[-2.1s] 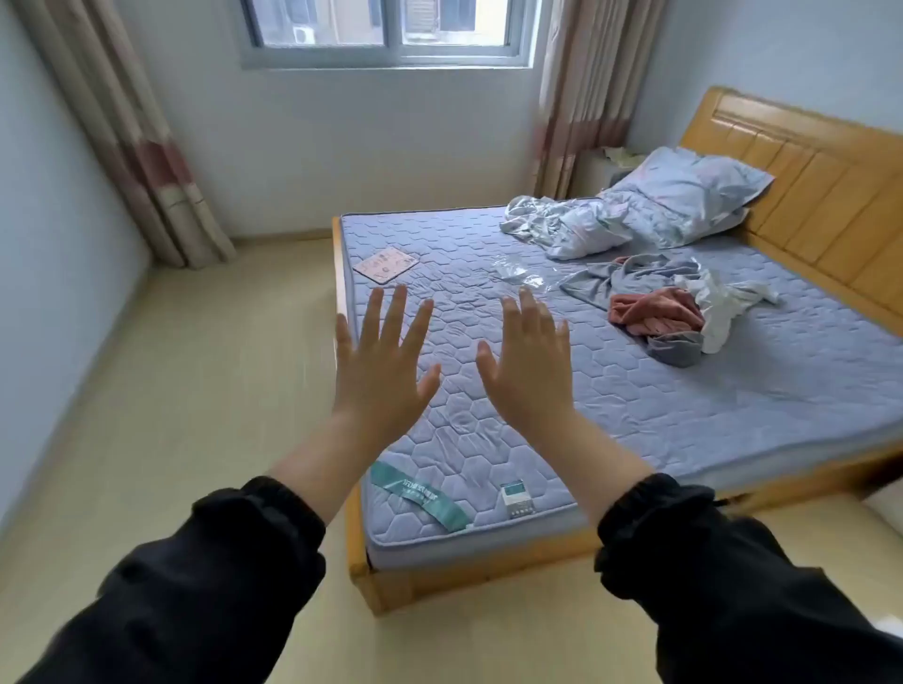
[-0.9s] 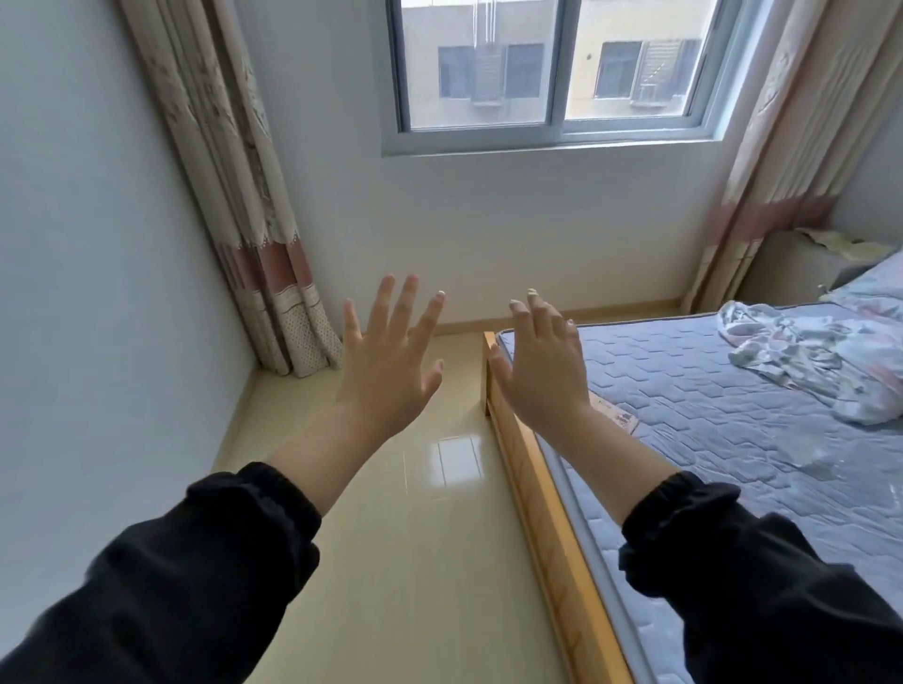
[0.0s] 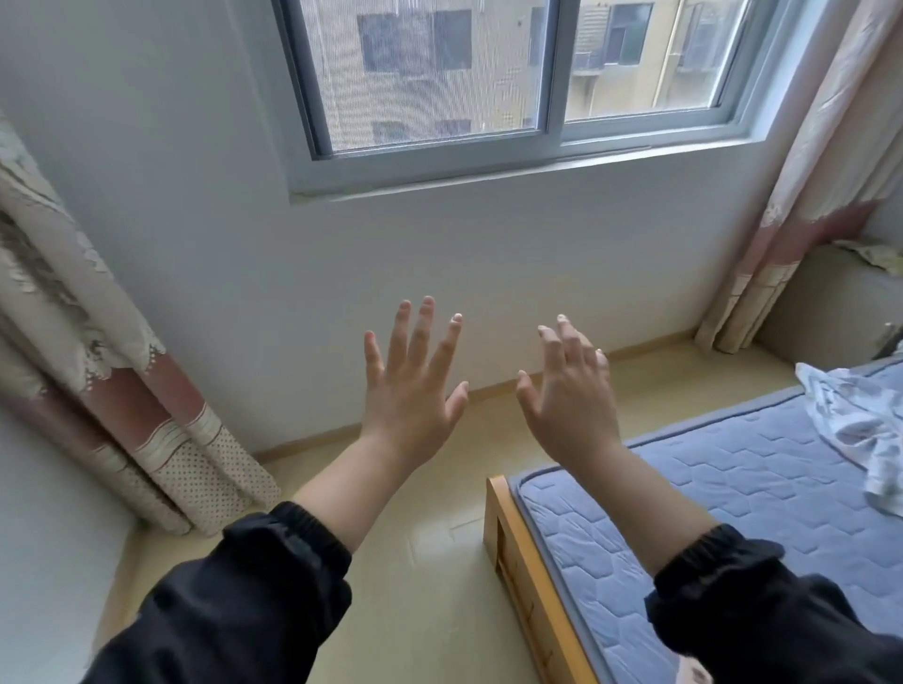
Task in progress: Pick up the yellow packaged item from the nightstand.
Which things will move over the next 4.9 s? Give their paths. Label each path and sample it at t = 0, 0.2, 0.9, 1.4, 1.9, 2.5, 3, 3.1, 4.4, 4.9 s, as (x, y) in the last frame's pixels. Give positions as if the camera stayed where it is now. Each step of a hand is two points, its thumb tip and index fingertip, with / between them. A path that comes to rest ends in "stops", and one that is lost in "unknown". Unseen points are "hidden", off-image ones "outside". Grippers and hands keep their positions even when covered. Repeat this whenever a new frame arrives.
left hand: (466, 379)/(454, 311) (447, 320)/(439, 267) (548, 204)/(555, 173) (687, 181)/(699, 156) (813, 176)/(827, 155) outside outside outside (895, 256)/(893, 247) outside
right hand: (524, 373)/(544, 336) (486, 306)/(504, 282) (570, 205)/(592, 199) (703, 191)/(725, 183) (836, 178)/(862, 170) outside outside outside outside outside

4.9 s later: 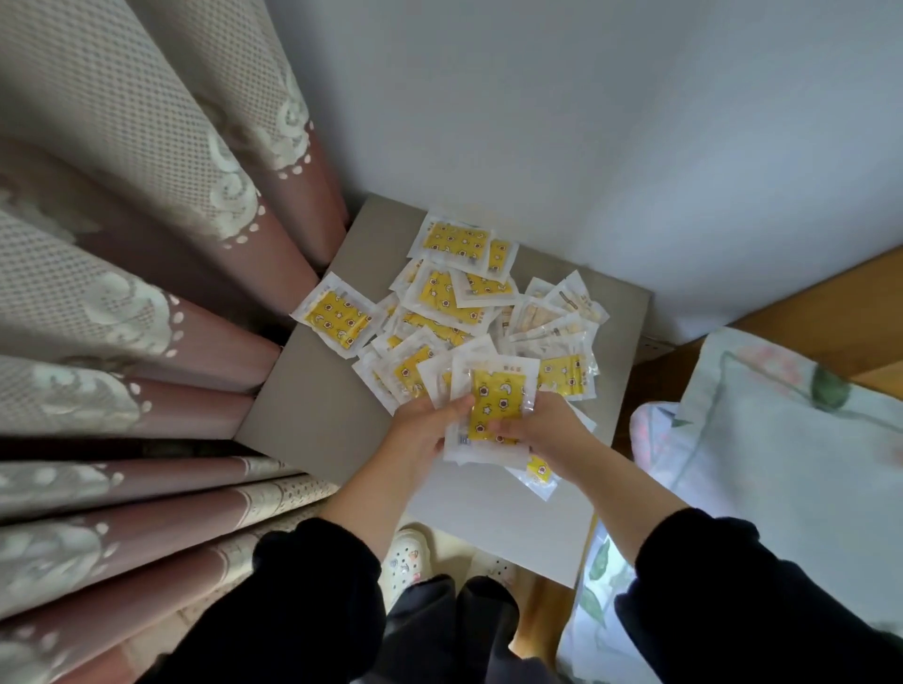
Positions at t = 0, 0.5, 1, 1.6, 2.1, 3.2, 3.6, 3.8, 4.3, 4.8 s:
bunch of yellow packets: (494, 405) (483, 432) (477, 445) (481, 458) (493, 446) (454, 419) (432, 422) stops
bunch of yellow packets: (560, 374) (560, 374) (560, 374) (560, 374) (560, 374) (560, 374) (539, 375) (538, 376) (552, 350) (547, 356)
yellow packet with white edges: (540, 467) (541, 440) (540, 438) (537, 443) (521, 408) hidden hidden hidden hidden hidden
left hand: (473, 401)/(472, 391) (464, 427)/(471, 411) (453, 424)/(463, 430) (462, 425)/(462, 445) (463, 415)/(460, 437) (445, 409)/(445, 397) (433, 411)/(441, 398) (427, 409)/(437, 395) (436, 400)/(437, 390) (434, 406)/(436, 394)
right hand: (487, 431)/(486, 409) (541, 433)/(575, 404) (538, 453)/(565, 409) (555, 441)/(576, 443) (540, 391)/(515, 397) (501, 359)/(510, 362) (545, 379)/(541, 324) (550, 369)/(541, 341) (553, 356)/(575, 319) (548, 358)/(569, 314)

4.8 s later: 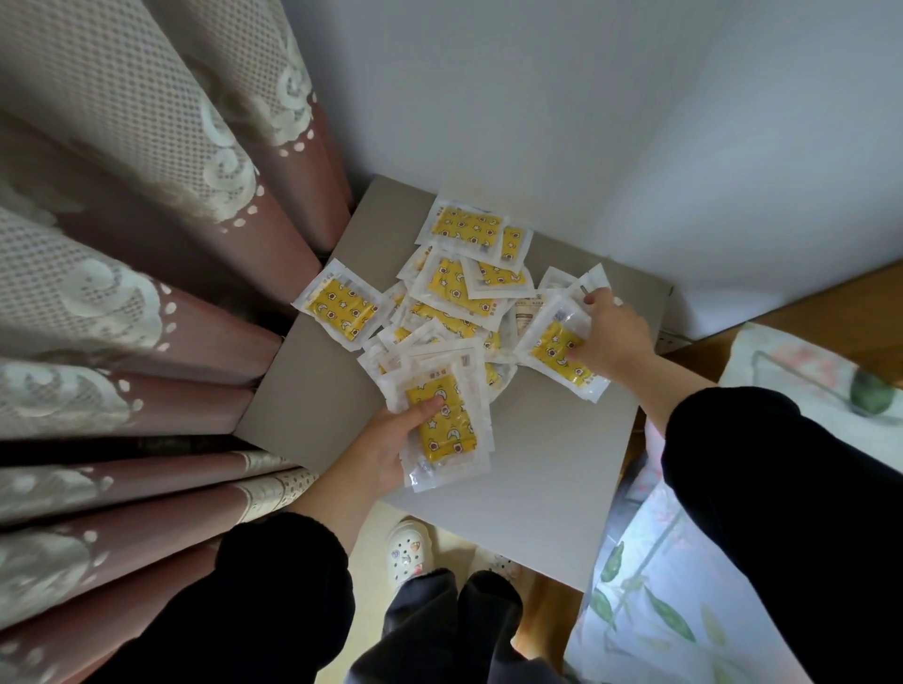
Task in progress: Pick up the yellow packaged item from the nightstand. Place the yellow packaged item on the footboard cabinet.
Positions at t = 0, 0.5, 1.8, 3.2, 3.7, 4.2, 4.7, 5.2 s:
bunch of yellow packets: (442, 416) (453, 419) (414, 566) outside hidden hidden hidden hidden
bunch of yellow packets: (563, 351) (561, 363) (539, 573) outside hidden hidden hidden hidden
left hand: (444, 403)/(446, 391) (458, 405)/(456, 392) (436, 552)/(421, 536) unknown
right hand: (564, 353)/(586, 307) (565, 371)/(580, 354) (536, 609)/(548, 590) unknown

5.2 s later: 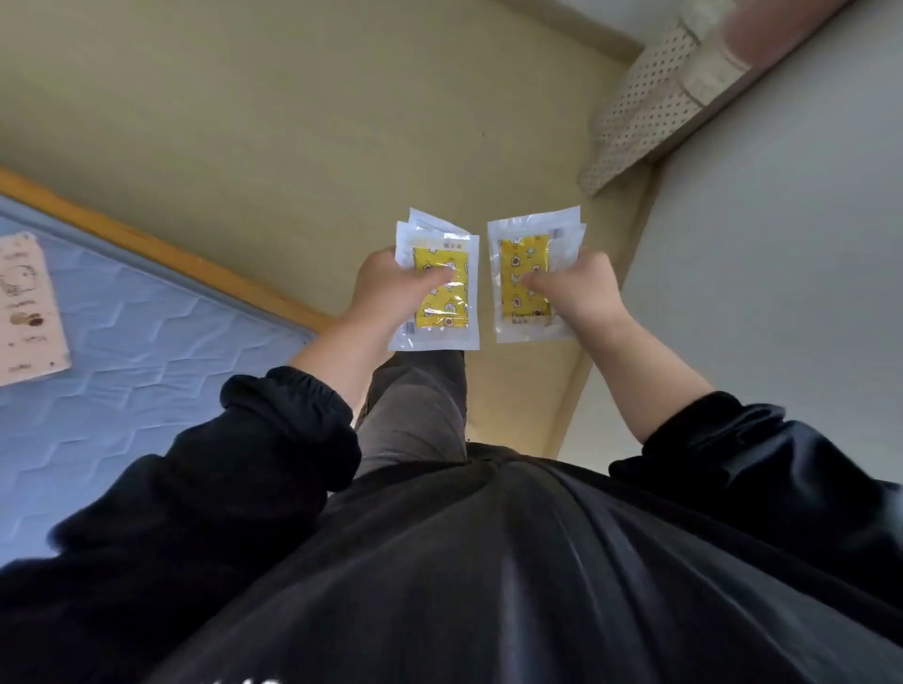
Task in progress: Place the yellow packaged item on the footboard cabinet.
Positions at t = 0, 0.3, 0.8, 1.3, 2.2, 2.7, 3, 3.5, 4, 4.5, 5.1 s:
bunch of yellow packets: (439, 288) (372, 152) outside outside outside outside outside outside outside outside outside
bunch of yellow packets: (528, 276) (450, 97) outside outside outside outside outside outside outside outside outside
left hand: (452, 268)/(444, 264) (374, 125)/(367, 130) outside outside outside outside outside outside outside outside outside
right hand: (525, 282)/(534, 277) (446, 96)/(454, 94) outside outside outside outside outside outside outside outside outside

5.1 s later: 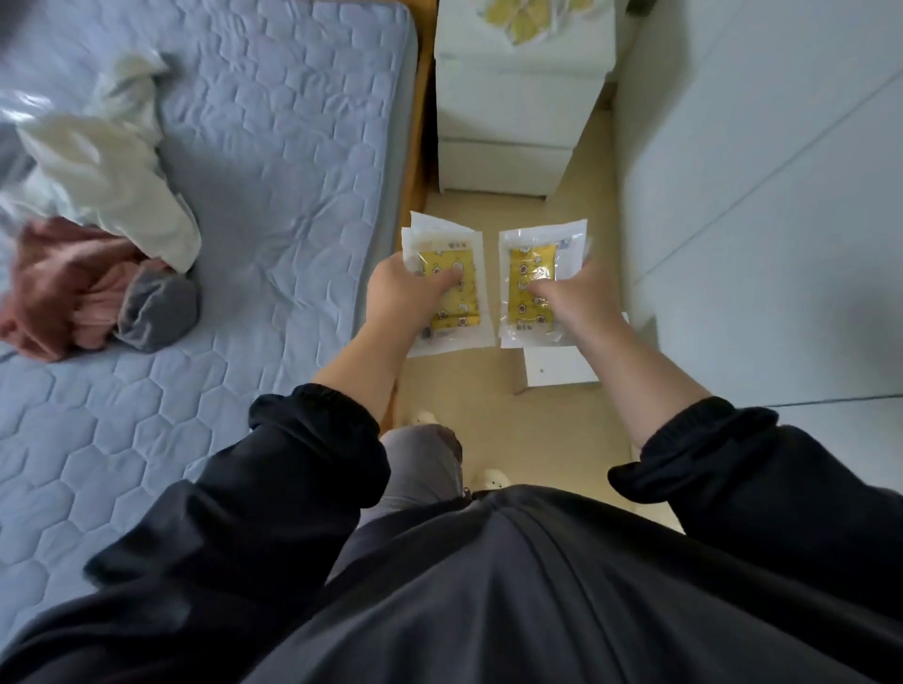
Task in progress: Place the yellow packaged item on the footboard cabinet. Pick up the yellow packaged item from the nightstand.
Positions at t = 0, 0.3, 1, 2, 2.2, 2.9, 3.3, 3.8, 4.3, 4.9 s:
bunch of yellow packets: (450, 288) (434, 135) outside outside outside outside outside outside outside hidden
bunch of yellow packets: (533, 285) (499, 132) outside outside outside outside outside outside outside hidden
left hand: (460, 264)/(443, 263) (439, 98)/(427, 103) outside outside outside outside outside outside outside (67, 405)/outside
right hand: (525, 283)/(541, 277) (489, 122)/(509, 131) outside outside outside outside outside outside outside (74, 328)/outside

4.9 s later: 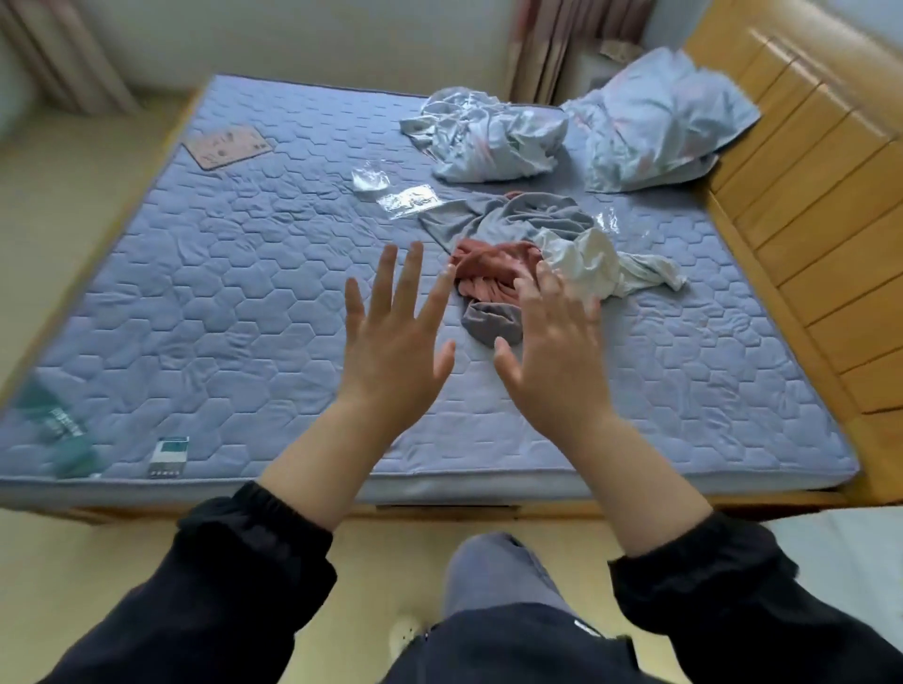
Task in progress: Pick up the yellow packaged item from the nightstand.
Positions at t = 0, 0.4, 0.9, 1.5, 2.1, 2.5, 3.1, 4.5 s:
left hand: (452, 339)/(444, 261) (213, 259)/(172, 175) outside outside outside outside outside outside
right hand: (498, 339)/(519, 289) (247, 233)/(272, 182) outside outside outside outside outside outside

